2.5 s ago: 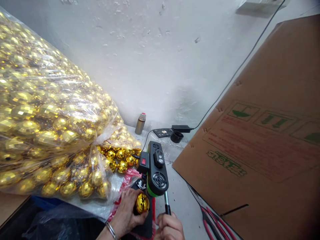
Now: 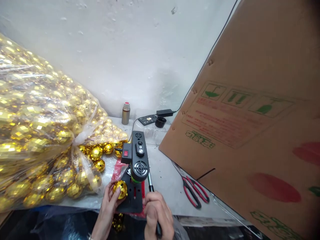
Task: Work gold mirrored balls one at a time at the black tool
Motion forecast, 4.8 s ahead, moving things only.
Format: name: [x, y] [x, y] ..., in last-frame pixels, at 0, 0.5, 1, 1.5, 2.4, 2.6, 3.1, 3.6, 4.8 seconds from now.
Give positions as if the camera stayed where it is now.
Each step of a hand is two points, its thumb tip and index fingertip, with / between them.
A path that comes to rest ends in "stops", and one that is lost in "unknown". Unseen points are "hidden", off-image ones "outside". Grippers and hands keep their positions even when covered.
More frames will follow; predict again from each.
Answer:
gold mirrored ball: [120, 190] [130, 188] [132, 191] stops
left hand: [118, 186]/[117, 181] [131, 193]/[128, 179] [134, 196]/[133, 183] stops
right hand: [153, 204]/[143, 217] [152, 205]/[143, 217] [152, 209]/[143, 217] [154, 213]/[142, 215] [152, 213]/[144, 218] [153, 211]/[144, 216] [153, 211]/[144, 216] [157, 203]/[147, 218] [154, 212]/[143, 217]

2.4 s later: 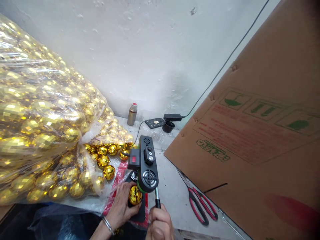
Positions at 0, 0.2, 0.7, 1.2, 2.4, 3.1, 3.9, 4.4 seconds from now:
right hand: [159, 228]/[148, 231] [161, 227]/[149, 230] [161, 227]/[149, 230] [167, 220]/[154, 234] [162, 228]/[148, 231] [168, 219]/[155, 234] [166, 221]/[152, 233] [166, 223]/[152, 234]

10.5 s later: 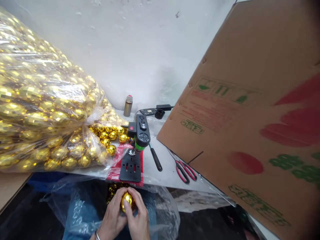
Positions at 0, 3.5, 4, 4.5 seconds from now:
gold mirrored ball: [111, 151] [118, 169] [130, 164] [132, 166]
left hand: [127, 205]/[127, 191] [121, 168]/[121, 167] [132, 169]/[130, 158] [133, 171]/[134, 160]

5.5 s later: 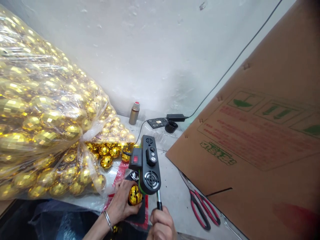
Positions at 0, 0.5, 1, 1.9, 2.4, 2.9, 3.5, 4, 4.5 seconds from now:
gold mirrored ball: [134, 195] [135, 195] [135, 194] [126, 224] hidden hidden hidden hidden hidden
gold mirrored ball: [106, 162] [106, 162] [106, 162] [106, 162] [103, 158] [120, 184] [132, 192] [134, 194] [134, 194]
left hand: [136, 203]/[137, 190] [136, 203]/[137, 189] [135, 202]/[137, 190] [125, 225]/[129, 209] [113, 160]/[109, 159] [122, 180]/[122, 173] [135, 197]/[132, 182] [136, 200]/[136, 188] [136, 200]/[136, 189]

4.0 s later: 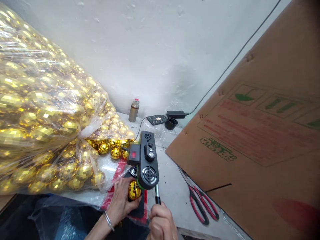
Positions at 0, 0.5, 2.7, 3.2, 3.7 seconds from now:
gold mirrored ball: [134, 190] [134, 190] hidden [158, 158] [155, 157]

